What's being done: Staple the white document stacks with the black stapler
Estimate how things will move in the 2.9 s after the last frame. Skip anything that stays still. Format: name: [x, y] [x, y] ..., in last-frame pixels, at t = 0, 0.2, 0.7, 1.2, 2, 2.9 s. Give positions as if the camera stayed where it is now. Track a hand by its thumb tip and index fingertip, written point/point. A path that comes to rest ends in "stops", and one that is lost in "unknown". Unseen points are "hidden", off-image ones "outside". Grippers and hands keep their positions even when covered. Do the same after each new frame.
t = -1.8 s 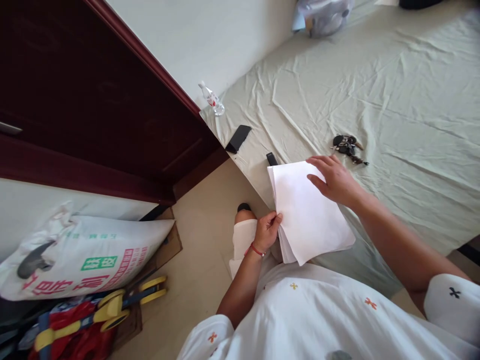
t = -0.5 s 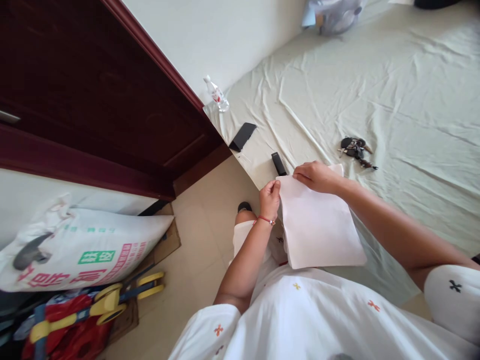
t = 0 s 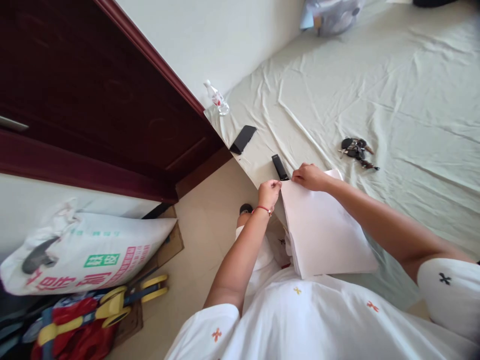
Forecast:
stack of white paper sheets: [324, 224] [325, 222] [325, 211] [325, 212] [331, 221] [305, 193]
left hand: [281, 183]/[282, 186] [282, 182]/[282, 185] [279, 180]/[276, 174] [277, 180]/[279, 168] [298, 201]/[297, 208] [281, 201]/[283, 209]
right hand: [293, 178]/[294, 183] [292, 176]/[293, 182] [291, 172]/[291, 176] [291, 171]/[292, 176] [304, 171]/[304, 178] [329, 188]/[331, 193]

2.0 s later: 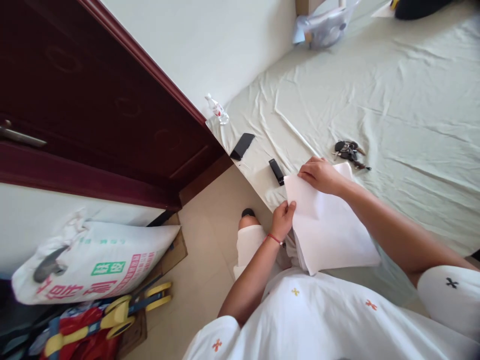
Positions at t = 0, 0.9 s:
stack of white paper sheets: [328, 220] [302, 195]
left hand: [295, 201]/[295, 209] [279, 202]/[282, 211]
right hand: [299, 173]/[300, 179] [324, 188]/[327, 193]

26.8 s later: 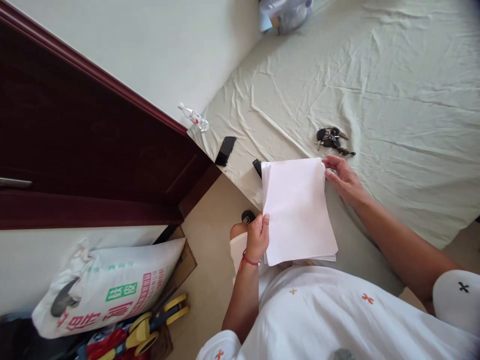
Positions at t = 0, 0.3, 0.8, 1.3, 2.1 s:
stack of white paper sheets: [298, 210] [301, 200] [307, 216] stops
left hand: [268, 214]/[268, 225] [271, 215]/[278, 217] [278, 208]/[274, 201] stops
right hand: [323, 171]/[323, 160] [322, 185]/[316, 176] [321, 195]/[315, 194] [329, 175]/[319, 176] [326, 181]/[324, 183]

